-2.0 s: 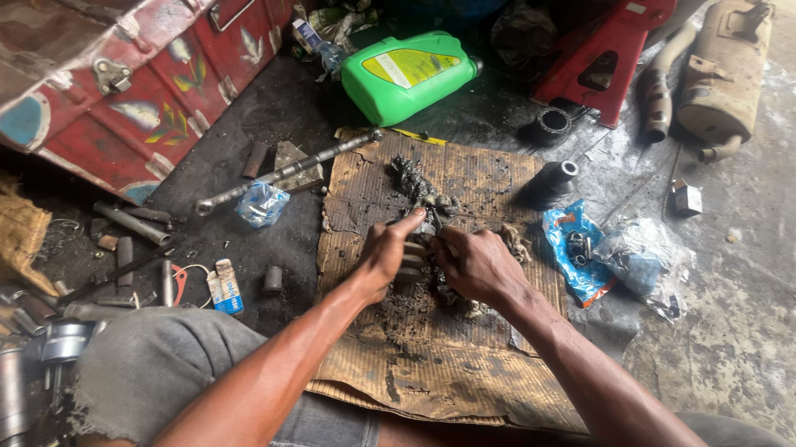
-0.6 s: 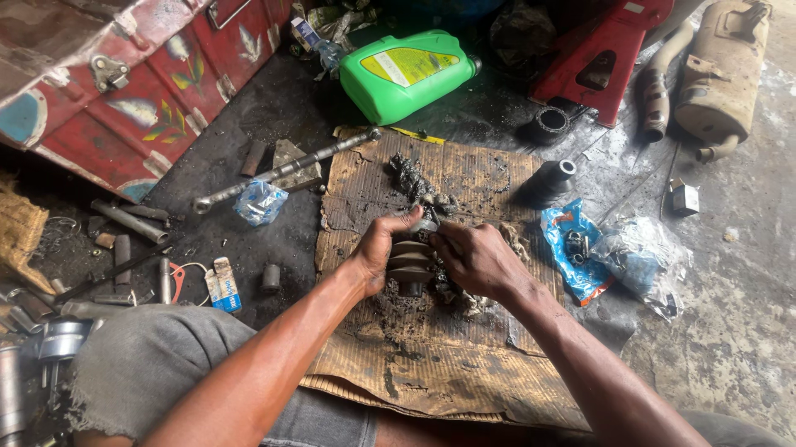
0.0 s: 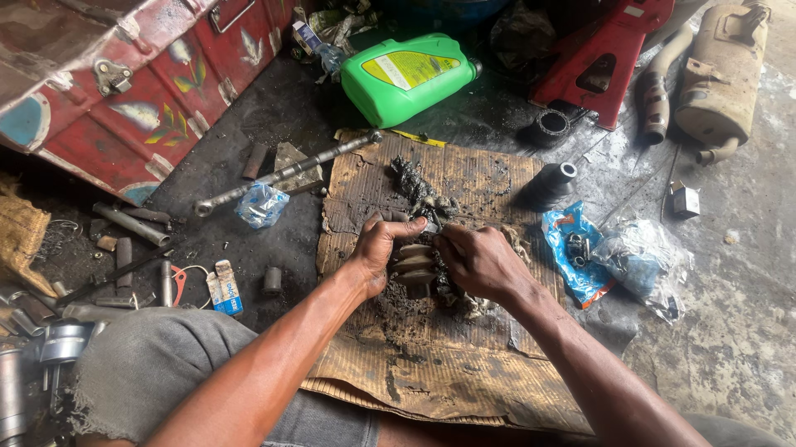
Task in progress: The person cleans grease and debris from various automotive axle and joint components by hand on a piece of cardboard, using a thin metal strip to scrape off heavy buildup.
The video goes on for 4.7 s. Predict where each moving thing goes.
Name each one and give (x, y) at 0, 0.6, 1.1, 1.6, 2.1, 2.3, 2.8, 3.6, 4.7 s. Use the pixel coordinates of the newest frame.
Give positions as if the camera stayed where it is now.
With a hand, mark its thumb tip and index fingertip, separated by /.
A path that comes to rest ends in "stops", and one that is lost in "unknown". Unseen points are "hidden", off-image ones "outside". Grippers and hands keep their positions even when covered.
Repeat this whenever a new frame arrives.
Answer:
black ribbed rubber CV boot: (414, 262) (413, 264) (412, 262) (414, 263) (398, 239) (398, 229) (389, 212) (400, 248) (400, 248)
thin flat metal strip: (434, 231) (435, 234) (435, 231) (436, 235) (443, 248) (452, 260) (447, 249) (439, 232) (436, 242)
left hand: (420, 225)/(408, 222) (424, 228)/(423, 224) (414, 228)/(424, 231) (417, 231)/(408, 224) (406, 211)/(391, 189) (413, 219)/(389, 175) (403, 216)/(378, 177) (408, 205)/(417, 218) (419, 216)/(414, 208)
right hand: (441, 244)/(444, 250) (438, 251)/(447, 256) (437, 245)/(446, 257) (438, 244)/(447, 256) (449, 243)/(442, 244) (440, 271)/(439, 253) (463, 244)/(470, 233) (445, 235)/(461, 256) (441, 243)/(460, 264)

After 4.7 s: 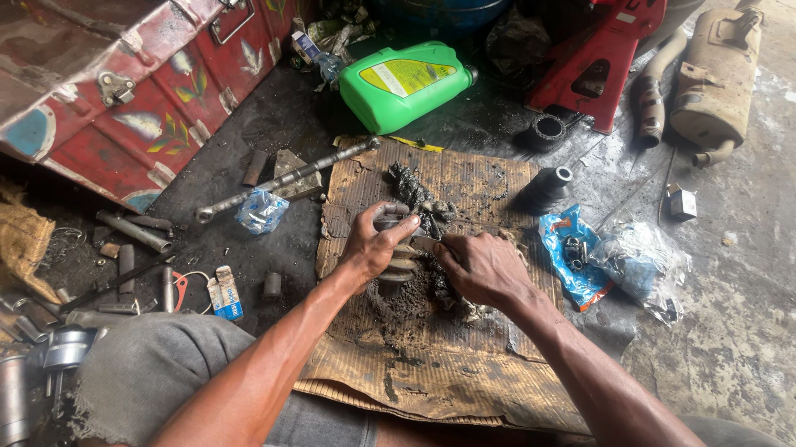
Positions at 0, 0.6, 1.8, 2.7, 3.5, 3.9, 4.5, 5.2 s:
thin flat metal strip: (432, 246) (433, 262) (430, 246) (441, 264) (434, 253) stops
left hand: (414, 220)/(410, 212) (422, 229)/(418, 214) (411, 219)/(411, 219) (425, 239)/(412, 215) (409, 220)/(394, 203) (409, 220)/(391, 204) (413, 228)/(395, 212) (414, 226)/(395, 213)
right hand: (437, 247)/(456, 267) (436, 265)/(459, 273) (437, 249)/(455, 264) (448, 270)/(463, 270) (432, 254)/(429, 245) (432, 254)/(436, 247) (432, 258)/(435, 249) (435, 261)/(436, 252)

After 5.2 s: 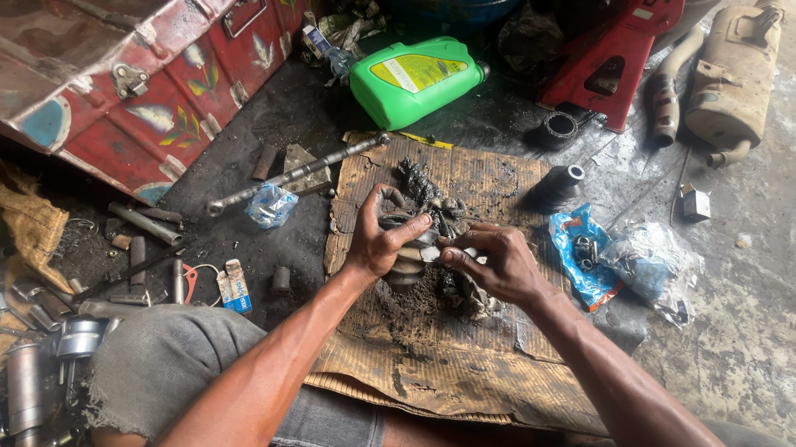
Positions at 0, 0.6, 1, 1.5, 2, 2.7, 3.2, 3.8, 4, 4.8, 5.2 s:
black ribbed rubber CV boot: (404, 253) (403, 253) (406, 252) (406, 249) (406, 241) (411, 246) (409, 239) (410, 241) (411, 242) (417, 243) (418, 238)
thin flat metal strip: (443, 253) (442, 253) (451, 257) (451, 256) (456, 252) (457, 256) (453, 253) (455, 254) (458, 256) (513, 240) (500, 203)
left hand: (426, 222)/(407, 209) (424, 223)/(397, 201) (427, 226)/(400, 205) (431, 224)/(399, 203) (430, 227)/(399, 204) (437, 236)/(410, 206) (435, 228)/(406, 204) (437, 232)/(408, 203) (437, 232)/(405, 203) (427, 232)/(425, 225) (426, 231)/(425, 215)
right hand: (447, 258)/(447, 249) (443, 257)/(445, 254) (441, 262)/(444, 249) (443, 263)/(446, 254) (443, 259)/(447, 249) (443, 262)/(449, 256) (440, 259)/(447, 255) (442, 261)/(453, 258) (440, 263)/(449, 258) (499, 207)/(473, 192) (481, 210)/(471, 215)

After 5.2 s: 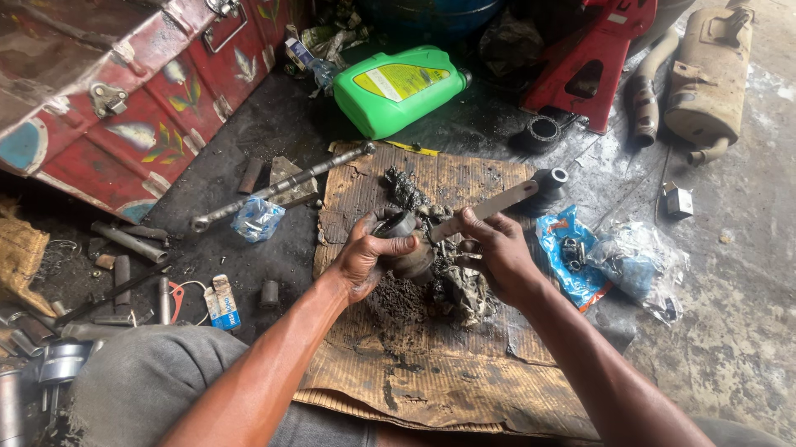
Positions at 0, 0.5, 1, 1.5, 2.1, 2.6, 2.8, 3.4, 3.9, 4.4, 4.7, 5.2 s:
black ribbed rubber CV boot: (404, 247) (409, 245) (412, 246) (407, 245) (408, 244) (421, 245) (415, 253) (409, 247) (407, 241) stops
thin flat metal strip: (484, 210) (483, 207) (468, 214) (464, 216) (468, 217) (470, 216) (467, 217) (460, 221) (461, 219) (457, 221) (454, 222) (465, 217)
left hand: (411, 241)/(411, 224) (415, 238)/(412, 222) (426, 237)/(413, 222) (418, 233)/(405, 220) (417, 231)/(397, 214) (431, 261)/(419, 221) (426, 255)/(411, 227) (412, 243)/(411, 217) stops
right hand: (466, 217)/(456, 222) (456, 221)/(451, 226) (441, 235)/(438, 237) (437, 239)/(435, 240) (438, 238)/(437, 236) (454, 234)/(448, 236) (448, 243)/(443, 247) (438, 238)/(438, 246) (434, 238)/(429, 240) (425, 247)/(420, 245) (421, 252)/(419, 254) (435, 239)/(430, 238)

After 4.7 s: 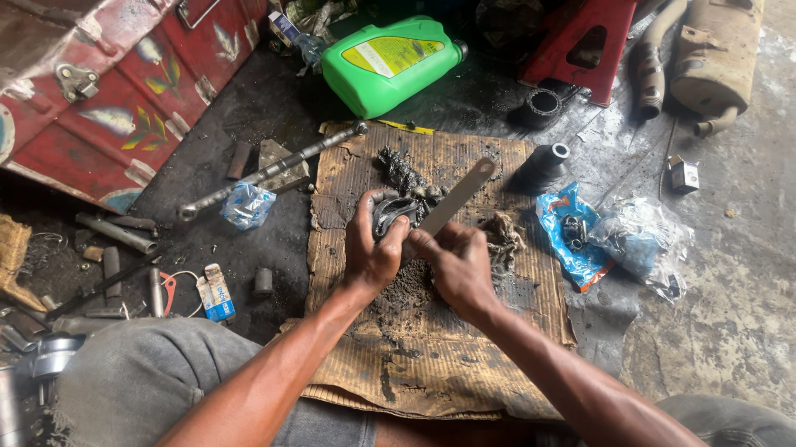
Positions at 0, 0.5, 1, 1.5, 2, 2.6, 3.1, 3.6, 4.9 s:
black ribbed rubber CV boot: (397, 225) (399, 226) (393, 227) (396, 234) (398, 241) (391, 236) (390, 233) (389, 228) (388, 226)
right hand: (415, 237)/(413, 239) (429, 223)/(425, 222) (414, 239)/(411, 239) (429, 222)/(425, 224) (431, 219)/(426, 225) (421, 228)/(418, 236) (434, 220)/(426, 222) (415, 236)/(413, 234) (408, 242)/(404, 241)

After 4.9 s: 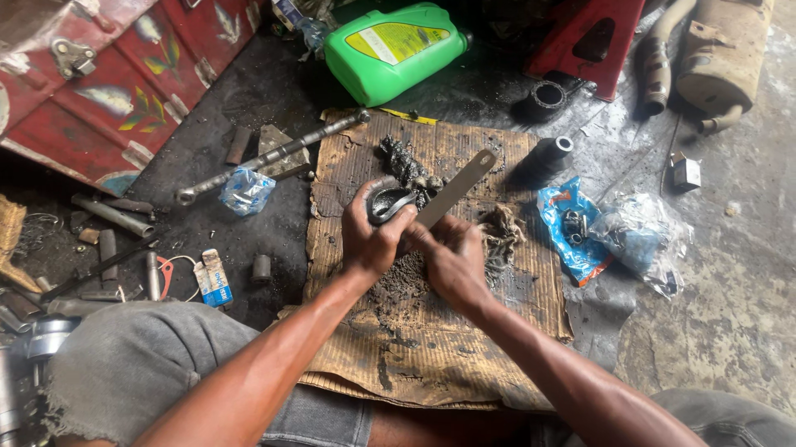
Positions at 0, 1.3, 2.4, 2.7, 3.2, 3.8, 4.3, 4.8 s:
black ribbed rubber CV boot: (392, 214) (405, 221) (399, 219) (409, 222) (408, 223) (398, 217) (396, 213) (389, 212)
thin flat metal strip: (448, 197) (473, 190) (454, 195) (473, 187) (468, 193) (468, 195) (467, 190) (458, 191)
left hand: (407, 210)/(397, 186) (425, 217)/(409, 197) (421, 203)/(393, 200) (429, 227)/(426, 197) (434, 219)/(429, 208) (409, 205)/(410, 202) (407, 200)/(409, 200) (405, 199)/(403, 196)
right hand: (411, 230)/(408, 229) (438, 211)/(435, 216) (422, 224)/(416, 223) (444, 215)/(440, 217) (442, 219)/(433, 218) (432, 220)/(427, 226) (424, 218)/(418, 218) (418, 227)/(414, 227)

